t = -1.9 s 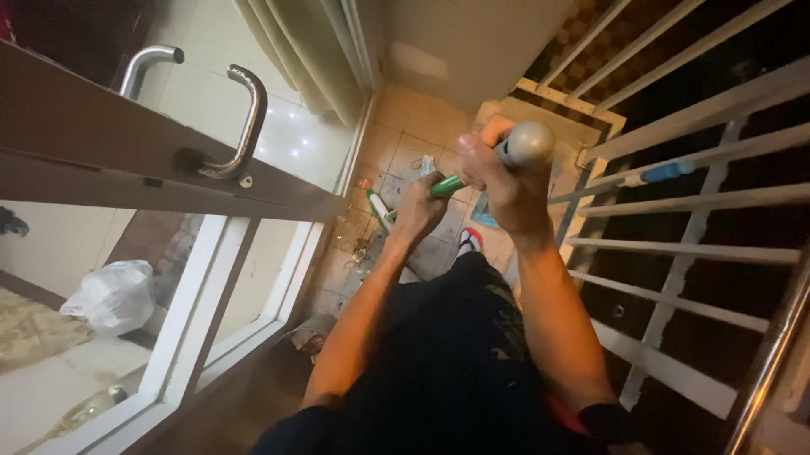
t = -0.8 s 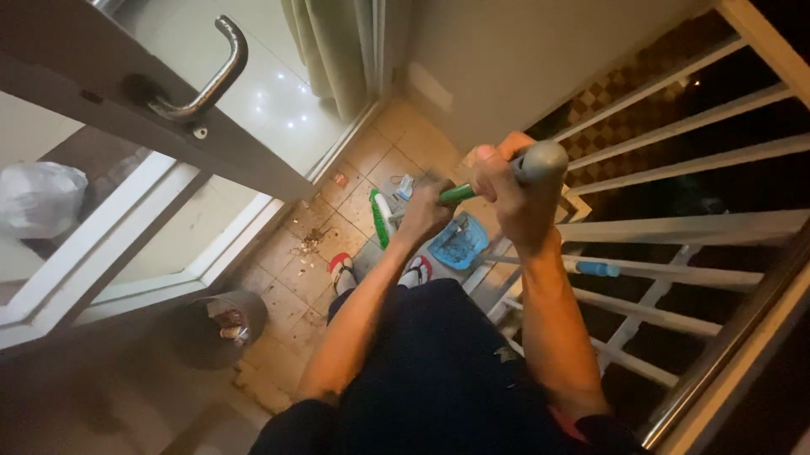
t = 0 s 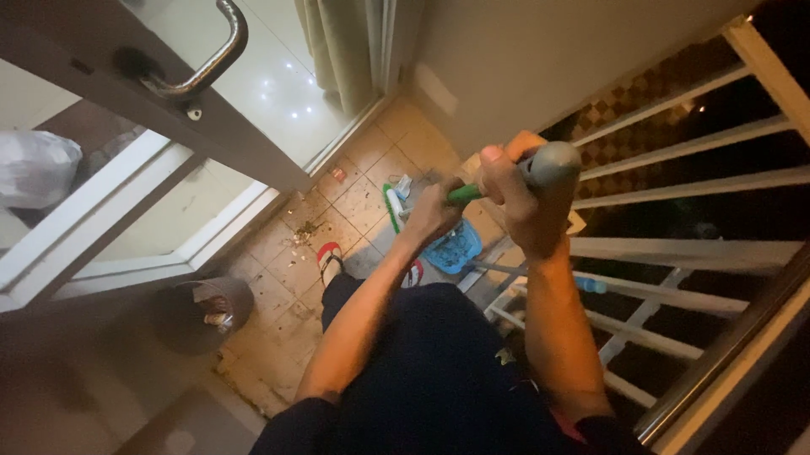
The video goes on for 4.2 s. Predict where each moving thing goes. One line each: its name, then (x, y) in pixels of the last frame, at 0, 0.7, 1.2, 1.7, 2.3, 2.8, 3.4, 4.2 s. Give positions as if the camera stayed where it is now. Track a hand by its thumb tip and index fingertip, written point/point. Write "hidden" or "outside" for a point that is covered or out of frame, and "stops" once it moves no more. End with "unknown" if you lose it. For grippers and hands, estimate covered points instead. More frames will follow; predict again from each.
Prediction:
green broom with grey handle tip: (461, 195) (407, 192) (380, 187) (385, 196) (427, 192) (453, 189) (459, 189) (445, 159)
left hand: (465, 197)/(465, 195) (414, 198)/(416, 195) (393, 195)/(392, 195) (399, 204)/(399, 199) (435, 198)/(439, 192) (453, 192)/(463, 175) (455, 190)/(458, 179) (446, 167)/(448, 161)
right hand: (487, 155)/(501, 182) (428, 146)/(440, 176) (402, 144)/(408, 171) (403, 154)/(409, 187) (442, 146)/(449, 177) (471, 144)/(482, 174) (474, 148)/(482, 169) (503, 109)/(491, 145)

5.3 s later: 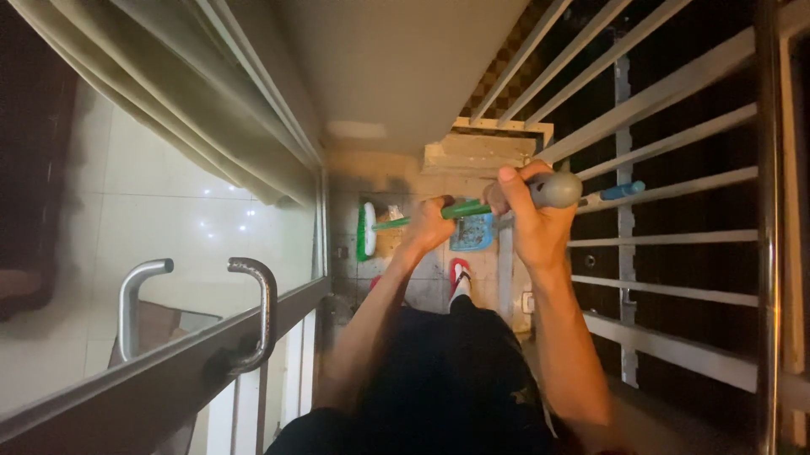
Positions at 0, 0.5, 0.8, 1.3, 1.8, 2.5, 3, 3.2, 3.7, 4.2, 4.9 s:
green broom with grey handle tip: (458, 210) (479, 211) (494, 207) (516, 207) (512, 202) (464, 194) (450, 206) (455, 209) (470, 213) (470, 215) (447, 203)
left hand: (453, 211)/(455, 201) (477, 205)/(475, 205) (483, 211)/(485, 202) (495, 207)/(496, 194) (485, 203)/(495, 181) (456, 190)/(458, 180) (446, 199)/(439, 193) (461, 204)/(454, 199) (471, 216)/(468, 207) (467, 224)/(470, 211) (453, 211)/(451, 193)
right hand: (505, 173)/(517, 195) (528, 173)/(536, 198) (544, 172)/(554, 186) (584, 180)/(581, 202) (586, 206)/(583, 200) (496, 195)/(498, 192) (477, 194)/(478, 209) (478, 193)/(479, 214) (496, 191)/(491, 212) (490, 196)/(490, 215) (465, 195)/(465, 218)

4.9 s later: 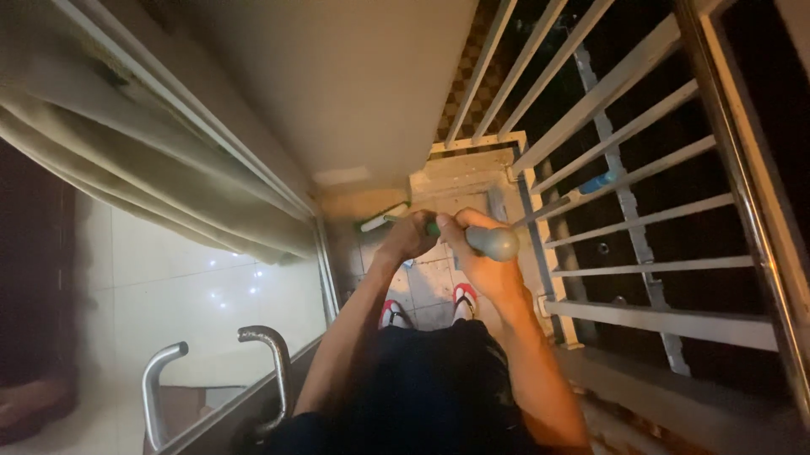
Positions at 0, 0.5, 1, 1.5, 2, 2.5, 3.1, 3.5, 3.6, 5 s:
green broom with grey handle tip: (432, 229) (422, 220) (426, 226) (435, 234) (453, 243) (480, 246) (481, 243) (451, 241) (448, 241) (454, 245)
left hand: (442, 234)/(437, 218) (430, 222)/(431, 210) (435, 228)/(430, 223) (444, 232)/(441, 227) (457, 238)/(462, 233) (480, 236)/(486, 219) (480, 232)/(475, 225) (446, 237)/(447, 224) (444, 236)/(439, 228) (459, 250)/(455, 233)
right hand: (441, 221)/(448, 241) (435, 220)/(437, 231) (434, 222)/(444, 233) (444, 228)/(453, 236) (472, 240)/(479, 245) (502, 240)/(505, 245) (514, 245)/(517, 236) (476, 237)/(481, 230) (469, 233)/(473, 227) (463, 233)/(481, 250)

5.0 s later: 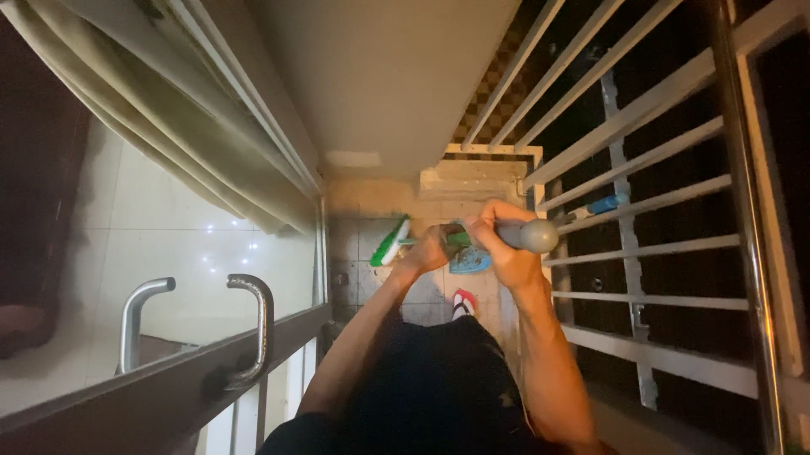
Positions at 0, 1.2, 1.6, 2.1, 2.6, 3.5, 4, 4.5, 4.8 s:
green broom with grey handle tip: (457, 238) (497, 232) (508, 231) (505, 230) (516, 223) (504, 228) (483, 245) (454, 263) (454, 264)
left hand: (460, 246)/(458, 230) (485, 234)/(483, 229) (493, 228)/(489, 214) (485, 231)/(486, 224) (501, 223)/(498, 213) (501, 230)/(496, 228) (484, 250)/(483, 245) (458, 262)/(452, 258) (453, 261)/(448, 259)
right hand: (470, 221)/(485, 241) (524, 219)/(540, 233) (545, 216)/(561, 224) (549, 202)/(566, 215) (556, 192)/(572, 210) (539, 195)/(554, 216) (513, 215)/(537, 234) (482, 234)/(509, 254) (484, 235)/(509, 253)

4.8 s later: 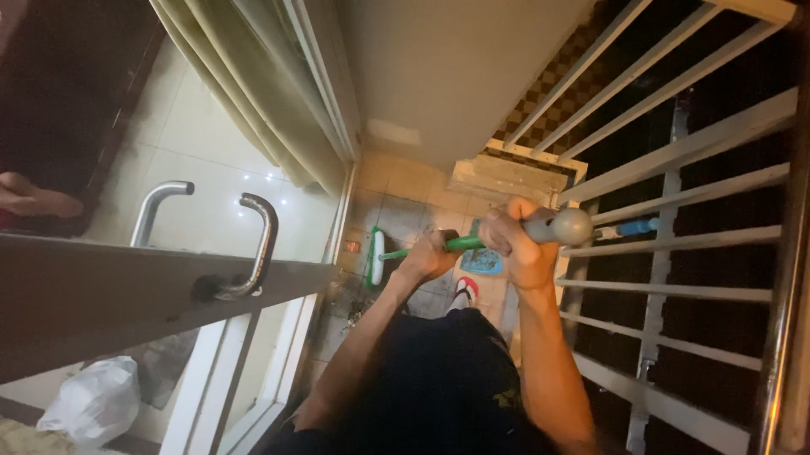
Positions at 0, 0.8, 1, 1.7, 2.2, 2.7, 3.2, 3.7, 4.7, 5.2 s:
green broom with grey handle tip: (461, 244) (487, 231) (493, 230) (532, 221) (540, 216) (519, 213) (505, 211) (480, 212) (482, 231) (500, 234)
left hand: (463, 245)/(458, 243) (483, 234)/(481, 231) (487, 231)/(486, 228) (516, 224)/(514, 221) (525, 223)/(526, 217) (514, 217)/(506, 212) (504, 221)/(502, 211) (470, 219)/(475, 211) (474, 233)/(481, 228) (486, 237)/(493, 232)
right hand: (495, 214)/(516, 238) (522, 201)/(542, 219) (531, 198)/(548, 216) (576, 191)/(594, 208) (582, 191)/(604, 203) (550, 186)/(580, 198) (541, 182)/(563, 199) (522, 191)/(540, 213) (517, 217)/(517, 237) (540, 219)/(542, 240)

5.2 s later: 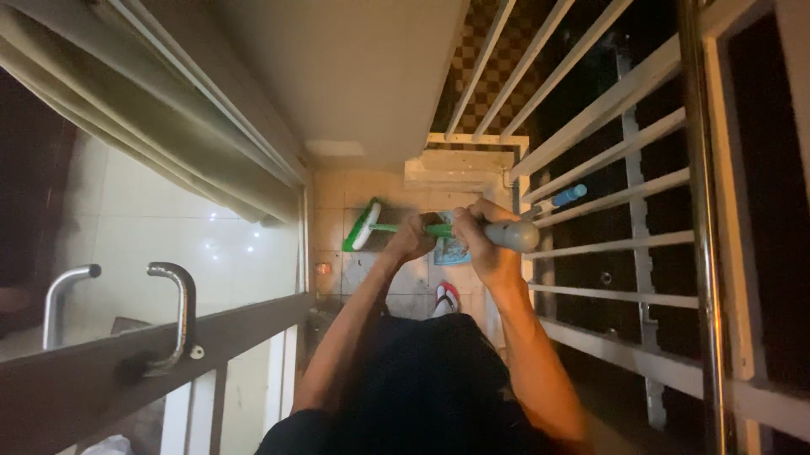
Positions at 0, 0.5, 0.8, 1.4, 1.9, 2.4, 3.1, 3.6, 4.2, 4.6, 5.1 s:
green broom with grey handle tip: (438, 230) (461, 231) (479, 232) (493, 233) (493, 225) (471, 216) (476, 221) (490, 213) (491, 200) (486, 198) (499, 204)
left hand: (434, 233)/(440, 227) (455, 234)/(464, 224) (476, 235)/(482, 226) (492, 238)/(493, 223) (489, 229)/(491, 211) (474, 213)/(465, 200) (477, 218)/(469, 208) (488, 211)/(485, 202) (494, 198)/(491, 189) (491, 204)/(494, 186) (511, 209)/(512, 186)
right hand: (458, 211)/(464, 232) (485, 210)/(493, 232) (505, 206)/(505, 224) (521, 200)/(524, 221) (525, 197)/(538, 216) (492, 189)/(499, 202) (489, 190)/(506, 210) (506, 183)/(520, 204) (503, 166)/(514, 187) (493, 162)/(499, 184) (503, 163)/(510, 189)

